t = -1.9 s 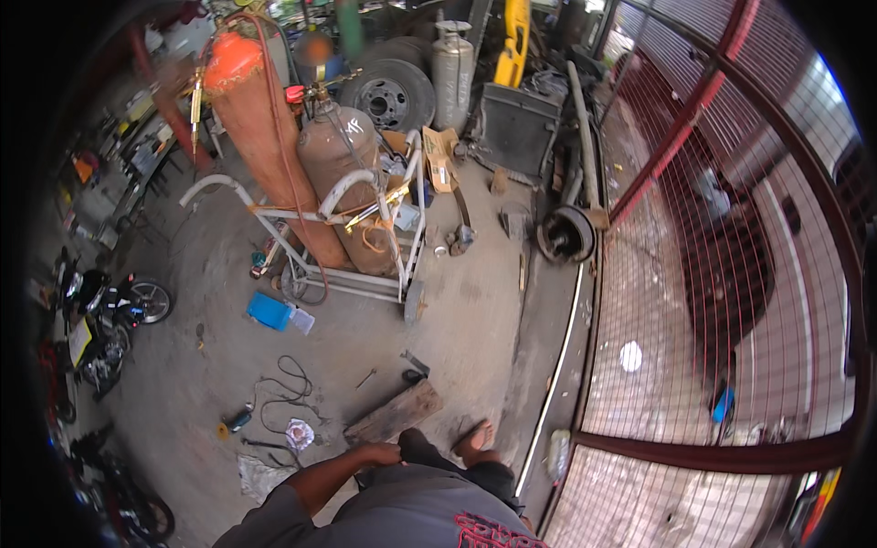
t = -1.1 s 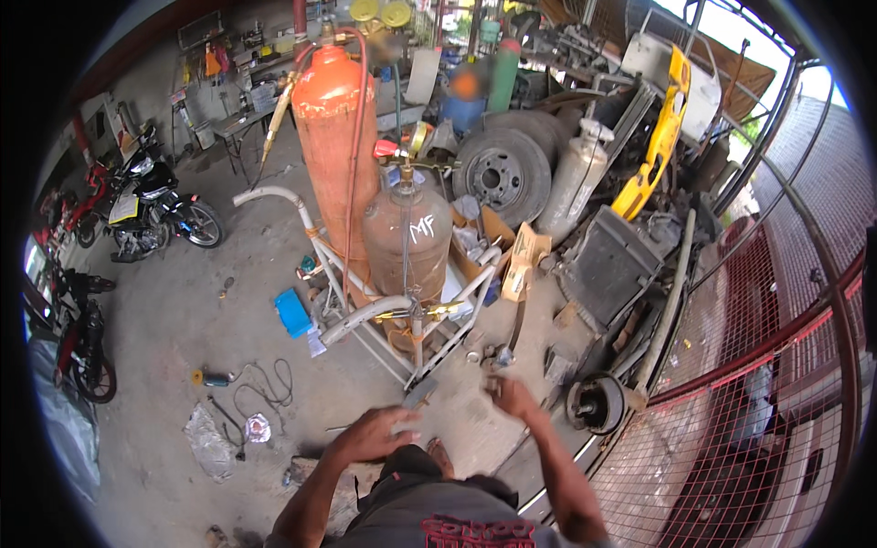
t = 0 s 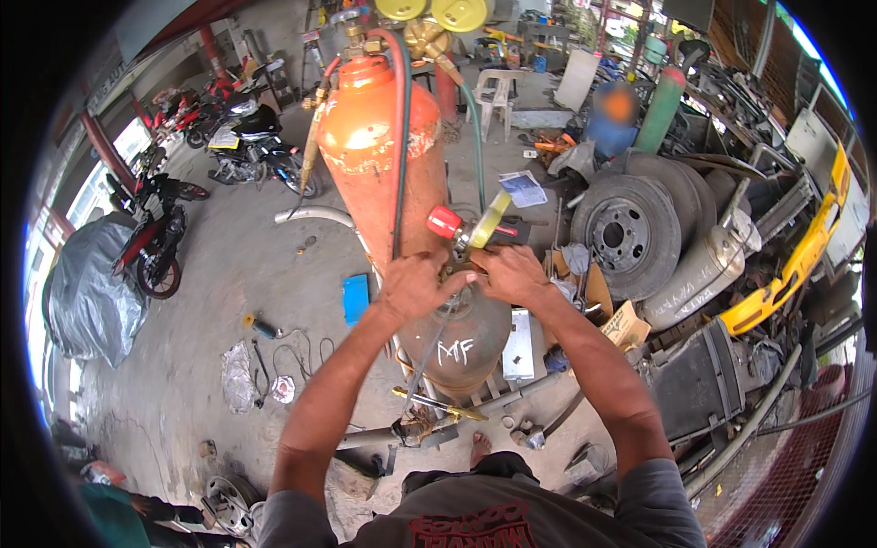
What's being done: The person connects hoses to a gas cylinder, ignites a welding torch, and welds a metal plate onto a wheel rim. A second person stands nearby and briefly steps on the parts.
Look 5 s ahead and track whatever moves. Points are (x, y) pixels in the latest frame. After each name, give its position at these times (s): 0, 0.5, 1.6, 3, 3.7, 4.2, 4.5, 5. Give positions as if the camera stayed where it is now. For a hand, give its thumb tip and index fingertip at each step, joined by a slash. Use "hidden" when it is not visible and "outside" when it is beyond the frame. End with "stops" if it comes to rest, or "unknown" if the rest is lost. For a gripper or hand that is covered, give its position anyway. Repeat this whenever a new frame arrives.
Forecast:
red and green gas hoses: (403, 144) (403, 144) (403, 144) (403, 144) (403, 144) (403, 144) (403, 144) (401, 124)
left hand: (474, 284)/(439, 266) (462, 264)/(446, 241) (460, 243)/(457, 242) (456, 257)/(452, 261) (300, 172)/(290, 155) (326, 166)/(313, 160) (325, 169)/(312, 166) (309, 147)/(299, 161)
right hand: (481, 277)/(480, 263) (471, 285)/(485, 268) (444, 324)/(468, 294) (501, 285)/(490, 270) (374, 166)/(389, 148) (347, 31)/(358, 21) (347, 35)/(361, 26) (321, 44)/(335, 22)

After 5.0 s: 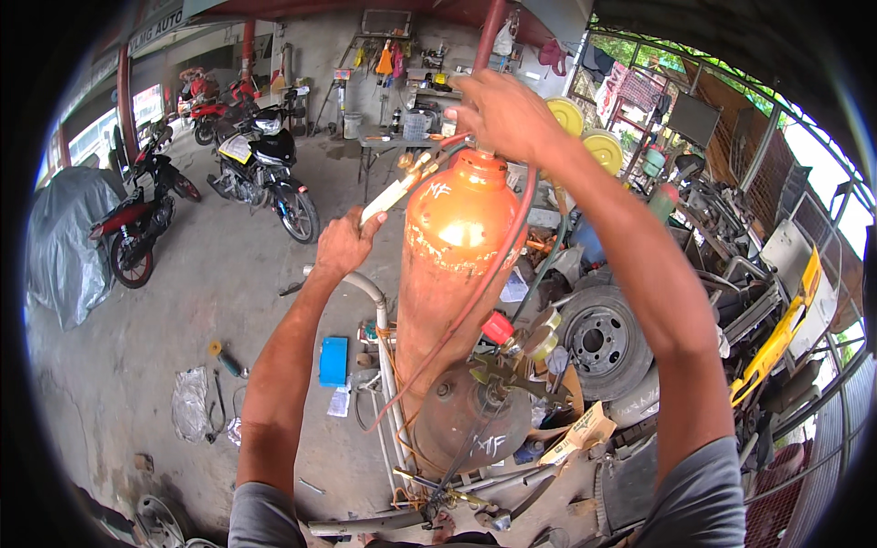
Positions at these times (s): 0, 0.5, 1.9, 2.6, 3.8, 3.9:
brass welding torch: (385, 200) (402, 89) hidden hidden hidden hidden
red and green gas hoses: (514, 236) (485, 229) outside outside outside outside
left hand: (389, 213)/(364, 221) (410, 100)/(371, 97) unknown
right hand: (465, 119)/(478, 99) (483, 199)/(487, 195) outside outside outside outside

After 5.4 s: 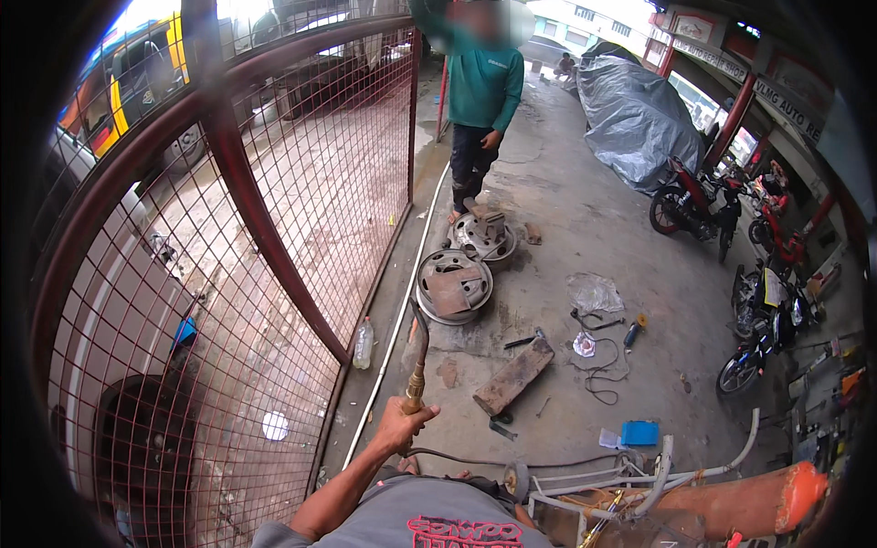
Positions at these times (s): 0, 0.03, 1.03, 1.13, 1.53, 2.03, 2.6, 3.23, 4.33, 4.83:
brass welding torch: (414, 395) (415, 395) (471, 395) (470, 392) (438, 339) (504, 290) (550, 306) (516, 292) (486, 302) (483, 322)
red and green gas hoses: (452, 458) (453, 458) (473, 462) (474, 461) (466, 451) (483, 389) (531, 363) hidden hidden hidden
left hand: (438, 409)/(425, 422) (439, 410)/(425, 423) (491, 415)/(492, 405) (489, 415)/(489, 406) (466, 346)/(463, 349) (521, 285)/(516, 305) (413, 351)/(404, 356) (402, 331)/(395, 331) (381, 312)/(380, 314) (383, 340)/(382, 342)
right hand: (499, 501)/(497, 500) (500, 502)/(497, 501) (493, 412)/(493, 400) (489, 402)/(488, 389) (459, 395)/(462, 382) (482, 355)/(484, 351) (533, 327)/(535, 333) (515, 301)/(513, 312) (477, 321)/(485, 320) (484, 337)/(483, 338)

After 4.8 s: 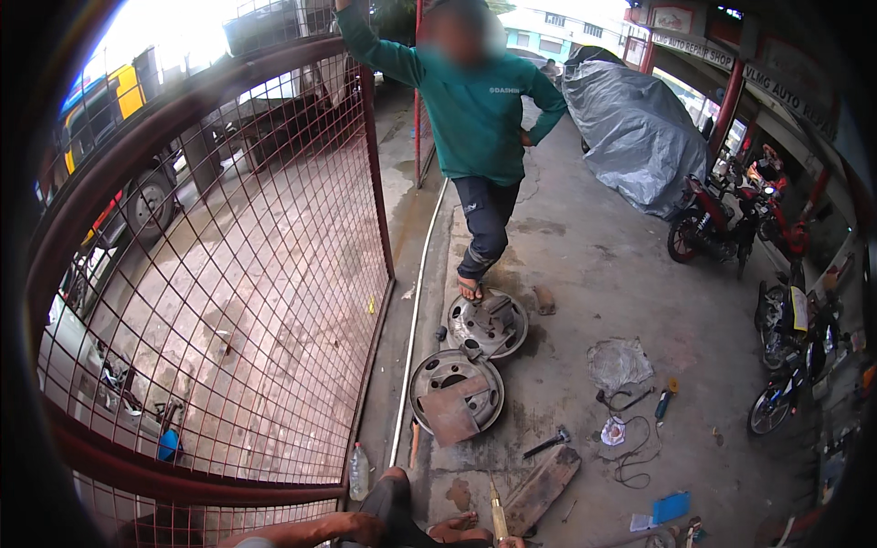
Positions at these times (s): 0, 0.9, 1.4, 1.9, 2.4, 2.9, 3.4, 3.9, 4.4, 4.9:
brass welding torch: (499, 521) (646, 412) (548, 438) (533, 415) (533, 403) (536, 412) (535, 424) (531, 420) (517, 415) (510, 417)
red and green gas hoses: hidden (552, 482) (483, 480) (480, 466) (486, 460) (488, 468) (484, 479) (479, 474) stops
small dark lighter: hidden hidden (402, 490) (408, 468) (417, 466) (464, 473) (508, 434) (507, 425) (507, 417) (502, 401)
left hand: (376, 539)/(376, 533) (397, 488)/(386, 484) (396, 487)/(408, 481) (403, 469)/(413, 460) (415, 467)/(417, 458) (459, 476)/(466, 466) (498, 437)/(504, 430) (499, 426)/(501, 421) (503, 422)/(500, 419) (498, 405)/(494, 402)
right hand: (501, 545)/(500, 540) (611, 436)/(641, 432) (524, 447)/(523, 451) (511, 430)/(512, 431) (513, 418)/(516, 418) (515, 428)/(518, 426) (518, 444)/(527, 435) (513, 440)/(524, 432) (504, 438)/(512, 435) (502, 441)/(506, 441)

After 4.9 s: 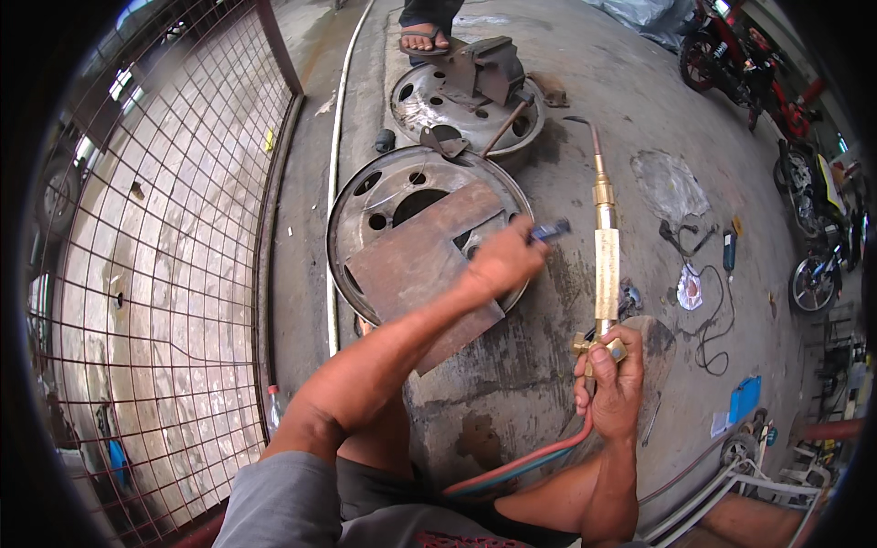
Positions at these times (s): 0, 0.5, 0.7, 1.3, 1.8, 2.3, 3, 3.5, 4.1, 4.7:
brass welding torch: (606, 267) (596, 274) (611, 278) (567, 286) (557, 283) (545, 287) (540, 296) (531, 299) (559, 291) (550, 299)
red and green gas hoses: (528, 462) (529, 470) (536, 472) (524, 481) (517, 477) (514, 482) (505, 496) (507, 493) (515, 490) (512, 500)
small dark lighter: (550, 230) (414, 148) (429, 150) (425, 156) (425, 160) (432, 167) (441, 166) (435, 163) (456, 177) (460, 175)
left hand: (542, 242)/(528, 236) (432, 163)/(419, 168) (448, 166)/(432, 171) (438, 170)/(423, 173) (440, 173)/(419, 174) (451, 177)/(425, 186) (459, 175)/(434, 185) (465, 159)/(431, 184) (478, 174)/(437, 196) (484, 182)/(460, 190)
right hand: (597, 348)/(602, 341) (592, 359)/(597, 349) (599, 364)/(610, 349) (561, 381)/(578, 360) (547, 376)/(553, 349) (539, 378)/(547, 358) (535, 388)/(524, 385) (525, 399)/(521, 384) (549, 385)/(541, 373) (544, 395)/(535, 382)

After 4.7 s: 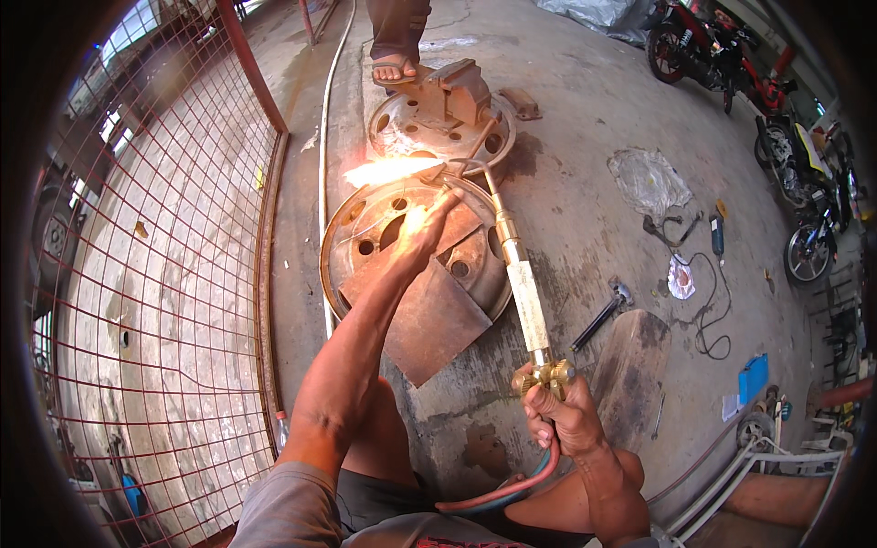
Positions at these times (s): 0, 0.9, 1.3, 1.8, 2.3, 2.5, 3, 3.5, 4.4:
brass welding torch: (526, 299) (641, 308) (639, 302) (628, 301) (624, 300) (618, 301) stops
red and green gas hoses: (510, 493) (543, 490) (538, 485) (537, 484) (529, 489) (528, 488) (528, 488) (522, 490) (521, 495)
small dark lighter: (438, 196) (463, 366) (440, 371) (412, 376) (384, 381) (383, 381) (366, 378) (367, 374) (372, 361)
rusty L-shaped metal plate: (430, 308) (406, 287) (374, 284) (354, 283) stops
left hand: (461, 199)/(441, 210) (451, 347)/(470, 315) (387, 347)/(410, 320) (346, 355)/(371, 330) (380, 358)/(399, 331) (380, 358)/(400, 332) (364, 357)/(389, 334) (362, 355)/(386, 328) (382, 360)/(373, 322)
right hand: (529, 388)/(521, 379) (624, 381)/(616, 369) (624, 368)/(614, 358) (611, 372)/(606, 360) (605, 376)/(601, 363) (602, 377)/(598, 364) (602, 378)/(596, 365) (596, 378)/(592, 365) (584, 390)/(592, 366)

